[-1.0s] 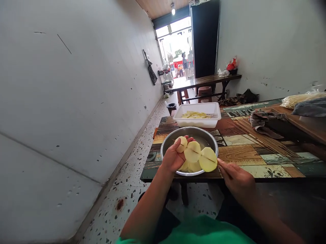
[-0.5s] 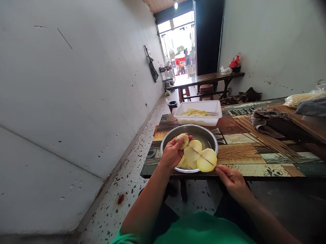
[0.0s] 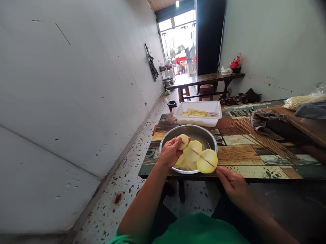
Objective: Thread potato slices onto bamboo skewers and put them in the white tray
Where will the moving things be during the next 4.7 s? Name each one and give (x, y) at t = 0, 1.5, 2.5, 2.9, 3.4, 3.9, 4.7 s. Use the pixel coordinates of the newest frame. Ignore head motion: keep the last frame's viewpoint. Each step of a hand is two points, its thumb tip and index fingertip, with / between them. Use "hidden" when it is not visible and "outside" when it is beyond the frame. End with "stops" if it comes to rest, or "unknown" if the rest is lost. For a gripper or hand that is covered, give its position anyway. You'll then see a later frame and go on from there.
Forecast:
large potato slice: hidden hidden (181, 138) (181, 138) (183, 138) (186, 139) (186, 141)
left hand: (182, 136)/(185, 137) (180, 166)/(184, 156) (175, 136)/(172, 138) (175, 137)/(173, 138) (178, 139)/(175, 139) (179, 139)/(176, 139) (187, 145)/(182, 142)
right hand: (216, 171)/(211, 173) (257, 129)/(258, 133) (210, 179)/(204, 172) (210, 180)/(203, 172) (208, 176)/(201, 173) (209, 176)/(203, 169) (205, 174)/(202, 165)

